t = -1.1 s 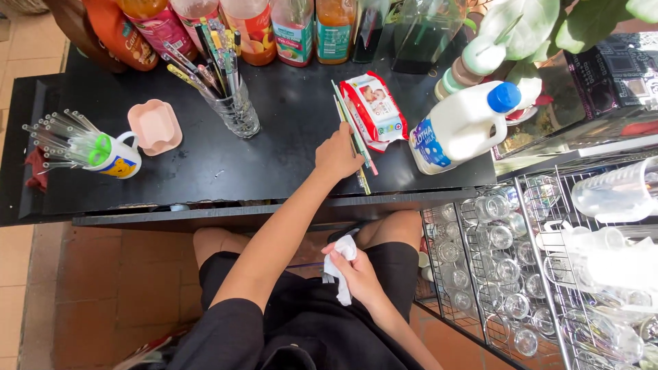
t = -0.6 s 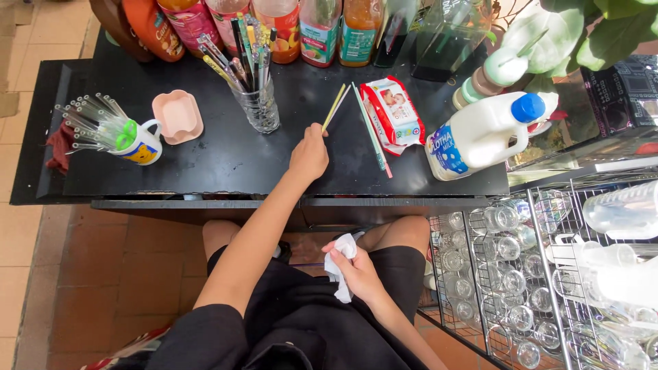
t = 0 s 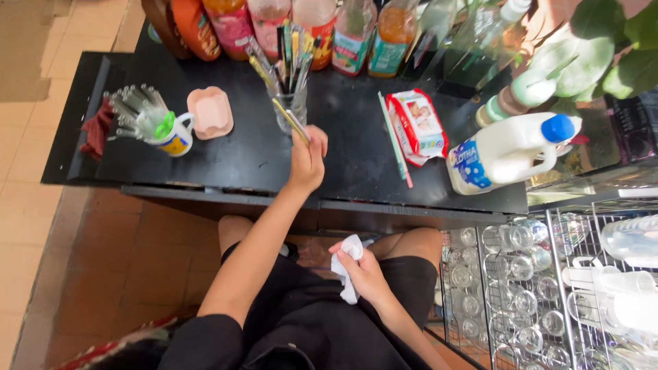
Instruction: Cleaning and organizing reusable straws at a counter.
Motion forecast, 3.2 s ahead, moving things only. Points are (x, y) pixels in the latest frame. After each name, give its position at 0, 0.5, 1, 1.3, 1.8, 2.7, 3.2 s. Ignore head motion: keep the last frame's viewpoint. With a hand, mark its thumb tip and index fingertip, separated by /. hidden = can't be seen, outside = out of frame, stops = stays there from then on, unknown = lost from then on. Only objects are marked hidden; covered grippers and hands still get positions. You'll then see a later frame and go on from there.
yellow and pale lilac straws: (292, 121) (310, 97) (246, 34) (272, 70) (266, 41) stops
mint green and pink straws: (396, 140) (396, 140) (396, 140) (396, 140) (398, 138) (331, 111) (296, 52)
crumpled white wipe: (347, 265) (344, 265) (350, 263) (351, 265) (362, 265) (363, 260) (352, 257)
left hand: (318, 137)/(316, 140) (299, 133)/(301, 134) (204, 23)/(182, 23) (258, 66)/(245, 40) (416, 150)/(412, 147) (332, 141)/(330, 142) (273, 116)/(276, 110)
right hand: (338, 254)/(331, 254) (336, 251)/(327, 251) (342, 249)/(334, 249) (344, 249)/(334, 252) (359, 249)/(349, 248) (359, 244)/(349, 244) (347, 242)/(338, 244)

